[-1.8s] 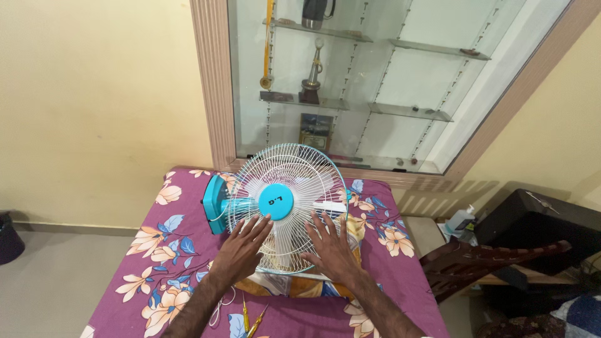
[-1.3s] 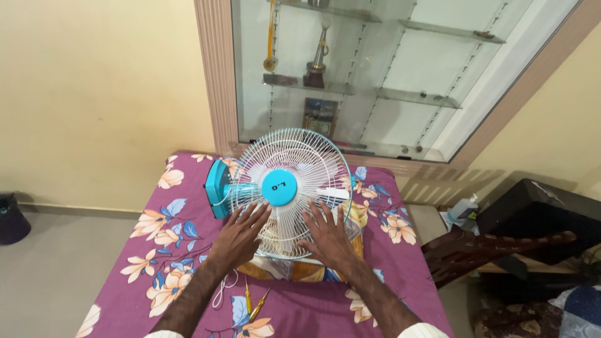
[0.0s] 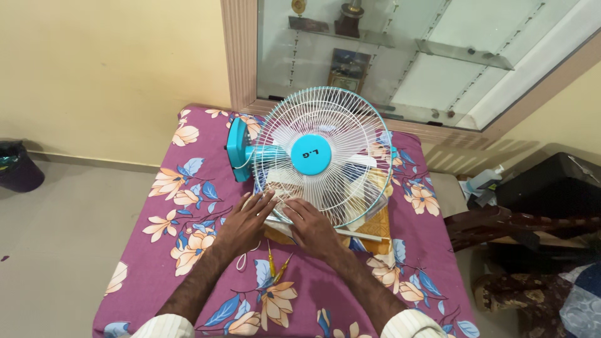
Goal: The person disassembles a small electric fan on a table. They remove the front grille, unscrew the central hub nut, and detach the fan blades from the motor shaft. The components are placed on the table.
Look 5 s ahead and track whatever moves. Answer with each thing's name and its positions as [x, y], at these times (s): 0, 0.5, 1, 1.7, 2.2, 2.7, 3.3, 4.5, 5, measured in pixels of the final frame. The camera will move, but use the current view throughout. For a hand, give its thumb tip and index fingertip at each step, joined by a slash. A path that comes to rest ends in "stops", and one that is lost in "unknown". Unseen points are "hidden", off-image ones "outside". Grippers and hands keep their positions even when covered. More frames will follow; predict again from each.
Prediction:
teal table fan body: [301, 157] [301, 157] [301, 157] [301, 157] [301, 157] [301, 157] [301, 157] [299, 153] [290, 151]
white front grille with teal badge: [311, 155] [311, 155] [311, 155] [311, 155] [311, 155] [311, 155] [311, 155] [307, 149] [299, 146]
teal plastic rim ring: [323, 157] [323, 157] [323, 157] [323, 157] [323, 157] [323, 157] [323, 157] [320, 156] [310, 151]
yellow screwdriver: [282, 269] [282, 269] [283, 255] [264, 228] [299, 197] [347, 175] [428, 150] [394, 157] [387, 145]
left hand: [257, 231]/[275, 198] [258, 220]/[267, 188] [246, 227]/[266, 189] [248, 219]/[261, 194] [271, 196]/[280, 189] [311, 183]/[314, 165] [378, 200]/[348, 148] [277, 175]/[275, 169] [254, 189]/[246, 156]
right hand: [292, 227]/[284, 207] [272, 236]/[262, 219] [251, 286]/[262, 263] [270, 247]/[268, 243] [299, 196]/[300, 189] [352, 177]/[345, 173] [416, 141]/[413, 141] [370, 153]/[382, 161] [365, 138]/[378, 149]

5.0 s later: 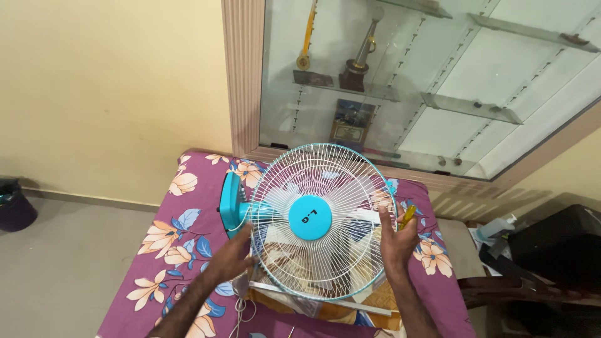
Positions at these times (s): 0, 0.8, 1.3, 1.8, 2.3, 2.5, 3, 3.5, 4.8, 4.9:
teal table fan body: [300, 218] [306, 221] [308, 223] [304, 226] [306, 234] [304, 236] [310, 235] [308, 232] [343, 238] [344, 238]
white front grille with teal badge: [311, 218] [314, 221] [316, 223] [316, 226] [320, 235] [318, 235] [327, 236] [324, 231] [373, 228] [376, 227]
teal plastic rim ring: [322, 222] [326, 223] [327, 223] [321, 221] [320, 227] [317, 228] [325, 226] [322, 223] [363, 238] [366, 238]
yellow screwdriver: [407, 217] [413, 219] [429, 246] [412, 245] [407, 239] [407, 253] [413, 285] [398, 261] [444, 250] [446, 239]
left hand: [259, 258]/[252, 220] [237, 232]/[232, 214] [243, 205]/[221, 200] [232, 232]/[198, 208] [229, 238]/[213, 244] [214, 227]/[187, 212] [226, 232]/[227, 236] [226, 244]/[222, 245] [261, 252]/[249, 259] [267, 264]/[252, 274]
right hand: [383, 209]/[397, 219] [391, 213]/[403, 224] [421, 232]/[411, 227] [393, 238]/[401, 246] [387, 237]/[399, 239] [393, 249]/[397, 250] [444, 276]/[421, 265] [377, 259]/[384, 250] [429, 243]/[425, 250] [431, 234]/[427, 244]

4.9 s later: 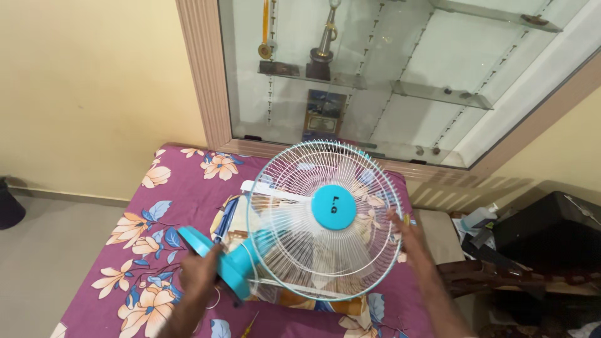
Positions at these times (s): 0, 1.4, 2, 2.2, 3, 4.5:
teal table fan body: [305, 223] [302, 222] [310, 221] [317, 218] [318, 214] [322, 220]
white front grille with teal badge: [332, 208] [302, 202] [313, 199] [324, 194] [319, 194] [324, 222]
teal plastic rim ring: [324, 221] [306, 210] [310, 207] [315, 201] [310, 200] [310, 212]
yellow screwdriver: [406, 221] [370, 172] outside [345, 329] [375, 316] [408, 226]
left hand: [221, 246]/[208, 257] [238, 232]/[227, 233] [271, 233]/[242, 227] [274, 233]/[255, 226] [295, 256]/[289, 248] [270, 232]/[249, 208]
right hand: [390, 216]/[390, 226] [349, 170]/[363, 170] [329, 326]/[361, 313] [303, 325]/[346, 317] [335, 307]/[368, 310] [399, 225]/[407, 227]

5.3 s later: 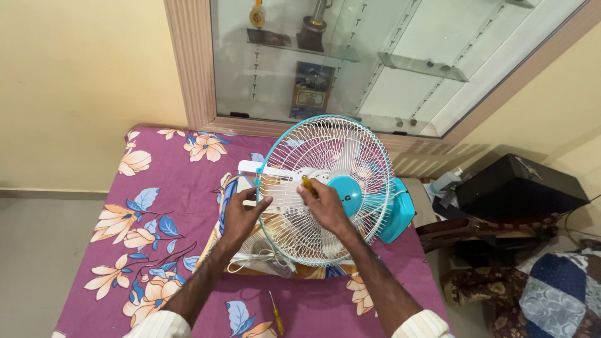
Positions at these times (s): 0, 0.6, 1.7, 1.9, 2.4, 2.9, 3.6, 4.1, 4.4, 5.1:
white front grille with teal badge: [340, 194] [343, 197] [353, 254] [353, 254] [359, 258] [358, 263] [306, 293] [240, 277] [181, 263] [117, 251]
teal plastic rim ring: [324, 190] [327, 193] [248, 283] [248, 292] [280, 223] [416, 287] [197, 321] [140, 322] [110, 327] [48, 337]
yellow screwdriver: [308, 185] [263, 176] [304, 192] [309, 194] [332, 191] [375, 189] [346, 214] [291, 215] [232, 247] [151, 289]
left hand: [270, 200]/[256, 191] [262, 189]/[259, 189] [260, 191]/[255, 187] [265, 196]/[254, 197] [299, 218]/[288, 213] [302, 214]/[293, 224] [231, 219]/[222, 234] [133, 217]/[141, 239] [79, 204]/[98, 225] outside/[29, 230]
right hand: [301, 189]/[303, 197] [271, 177]/[258, 167] [299, 181]/[305, 182] [303, 185]/[308, 187] [326, 185]/[330, 186] [366, 185]/[372, 188] [337, 237]/[337, 229] [268, 235]/[269, 243] [213, 280]/[203, 270] [144, 306]/[145, 291]

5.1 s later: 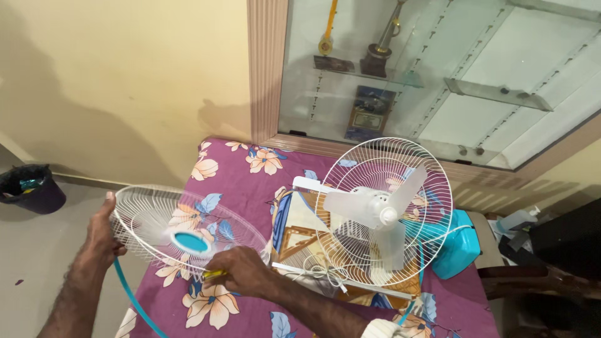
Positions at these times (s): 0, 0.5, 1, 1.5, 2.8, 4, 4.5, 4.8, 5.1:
white front grille with teal badge: [191, 237] [213, 214] stops
teal plastic rim ring: [133, 300] [160, 302] [408, 315] [264, 267] [386, 334] [290, 245] [223, 191] [206, 198] [219, 207]
yellow screwdriver: [214, 274] [269, 234] [279, 254] [280, 273] outside [375, 270] [296, 253] [260, 230] [252, 235]
left hand: [110, 194]/[130, 211] [178, 237]/[182, 244] [218, 240]/[209, 260] [280, 168]/[275, 192] [329, 210]/[327, 223] [248, 186]/[241, 194] [161, 207]/[167, 218] [166, 226]/[172, 233] [178, 233]/[185, 239]
right hand: [208, 287]/[209, 274] [276, 243]/[269, 235] [280, 261]/[277, 253] [269, 303]/[259, 281] outside [384, 258]/[380, 253] [310, 238]/[291, 225] [265, 232]/[263, 211] [249, 241]/[257, 235]

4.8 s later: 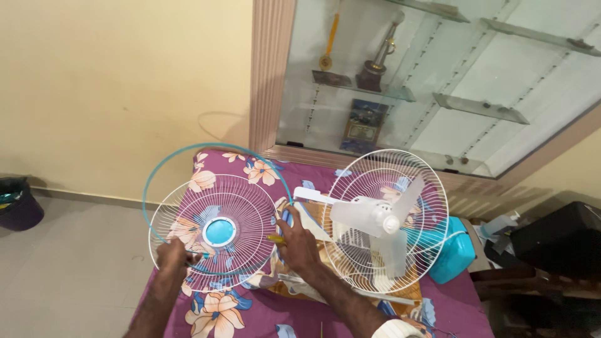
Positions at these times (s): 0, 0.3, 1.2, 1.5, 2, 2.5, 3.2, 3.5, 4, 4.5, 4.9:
teal plastic rim ring: [218, 209] [225, 217] [221, 229] [226, 223] stops
yellow screwdriver: [276, 239] [264, 245] [273, 266] [277, 272] [300, 266] [375, 254] [415, 255] [414, 230] [397, 221] [386, 228] [391, 226]
left hand: [175, 238]/[180, 245] [186, 246]/[192, 251] [207, 265]/[198, 280] [198, 266]/[190, 277] [226, 264]/[219, 270] [326, 254]/[322, 244] [358, 268]/[356, 239] [368, 241]/[376, 209] [367, 231]/[377, 205] [364, 225]/[377, 213] [364, 229]/[376, 207]
right hand: [281, 241]/[279, 221] [261, 252]/[268, 246] [278, 272]/[273, 265] [283, 279]/[277, 269] [294, 270]/[295, 266] [367, 255]/[364, 260] [407, 255]/[401, 260] [399, 233]/[405, 228] [390, 221]/[404, 215] [386, 220]/[389, 217] [388, 225]/[398, 216]

